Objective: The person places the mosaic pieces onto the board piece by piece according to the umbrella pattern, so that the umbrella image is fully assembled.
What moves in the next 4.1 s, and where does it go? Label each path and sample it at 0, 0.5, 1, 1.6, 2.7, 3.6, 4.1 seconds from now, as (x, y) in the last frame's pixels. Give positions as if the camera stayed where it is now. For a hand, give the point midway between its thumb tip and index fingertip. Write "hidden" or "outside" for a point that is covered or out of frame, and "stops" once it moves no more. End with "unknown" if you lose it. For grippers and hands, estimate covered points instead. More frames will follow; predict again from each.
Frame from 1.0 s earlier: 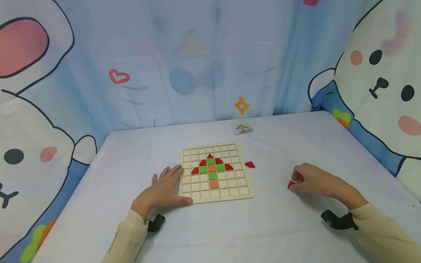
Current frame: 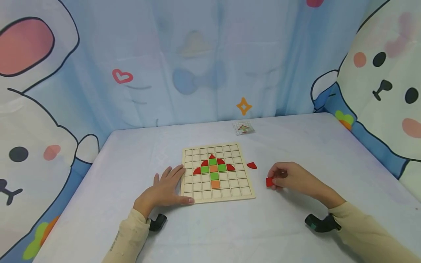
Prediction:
red quarter-circle mosaic piece: (269, 182) (250, 182) (230, 187) (218, 192) stops
right hand: (279, 179) (260, 180) (243, 183) (230, 188) (228, 188) (251, 159) (261, 161)

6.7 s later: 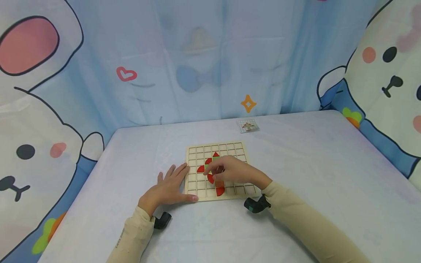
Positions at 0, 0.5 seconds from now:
red quarter-circle mosaic piece: (210, 178) (209, 190)
right hand: (221, 175) (219, 187)

